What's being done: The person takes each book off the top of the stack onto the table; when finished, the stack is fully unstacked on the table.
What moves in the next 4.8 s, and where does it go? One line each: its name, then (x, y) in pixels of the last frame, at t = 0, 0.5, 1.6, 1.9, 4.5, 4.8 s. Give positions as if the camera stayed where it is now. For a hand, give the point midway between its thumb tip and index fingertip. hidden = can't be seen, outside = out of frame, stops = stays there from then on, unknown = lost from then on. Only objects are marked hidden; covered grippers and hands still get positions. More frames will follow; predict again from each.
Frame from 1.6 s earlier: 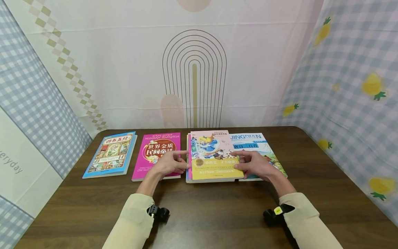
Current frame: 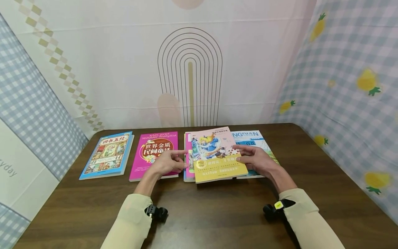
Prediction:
pink and yellow Alice storybook: (217, 154) (220, 153) (247, 140) (261, 141) hidden (293, 152)
right hand: (236, 151) (239, 148) (268, 139) (283, 140) unknown

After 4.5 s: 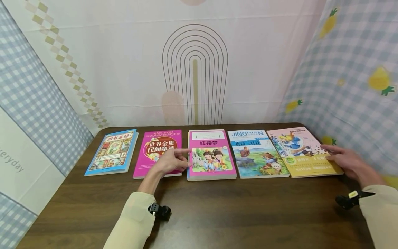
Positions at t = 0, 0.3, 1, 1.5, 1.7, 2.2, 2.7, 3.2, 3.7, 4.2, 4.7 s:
pink Dream of the Red Chamber book: (211, 154) (211, 154) (211, 154) (211, 154) (211, 154) (208, 156) (205, 155) (203, 156) (202, 159) stops

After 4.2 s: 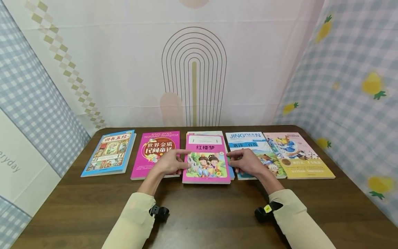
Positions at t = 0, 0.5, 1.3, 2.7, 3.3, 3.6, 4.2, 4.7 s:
pink Dream of the Red Chamber book: (206, 158) (206, 158) (205, 154) (172, 137) (145, 152) (126, 165) (98, 196) (88, 214)
left hand: (192, 158) (193, 158) (192, 150) (151, 136) (123, 151) (102, 166) (71, 197) (62, 212)

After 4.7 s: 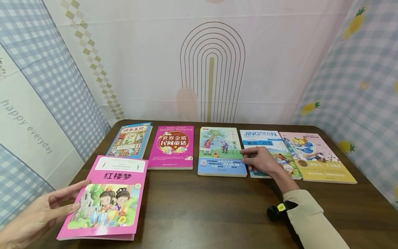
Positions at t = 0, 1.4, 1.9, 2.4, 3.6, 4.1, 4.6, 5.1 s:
left hand: (86, 192) (76, 197) (99, 174) (149, 161) (203, 150) (207, 151) stops

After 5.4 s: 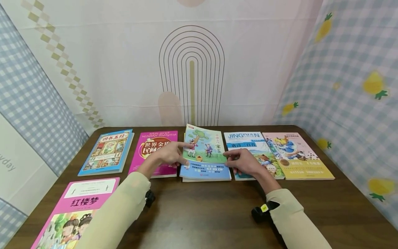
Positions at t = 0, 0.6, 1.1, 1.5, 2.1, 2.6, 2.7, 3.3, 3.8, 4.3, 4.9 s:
green and blue fables book: (205, 153) (202, 154) (199, 157) (199, 158) (201, 151) (195, 149) (193, 148) (177, 163) (168, 185) (163, 207) (155, 217)
left hand: (193, 155) (190, 155) (187, 158) (186, 156) (187, 148) (180, 146) (177, 147) (159, 165) (146, 187) (140, 204) (134, 219)

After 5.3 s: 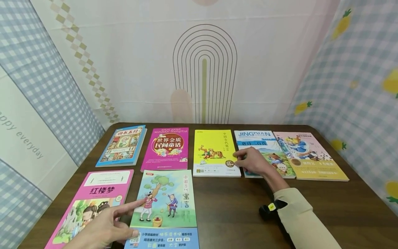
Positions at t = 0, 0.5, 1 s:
green and blue fables book: (164, 210) (159, 211) (155, 210)
left hand: (144, 213) (137, 216) (134, 215)

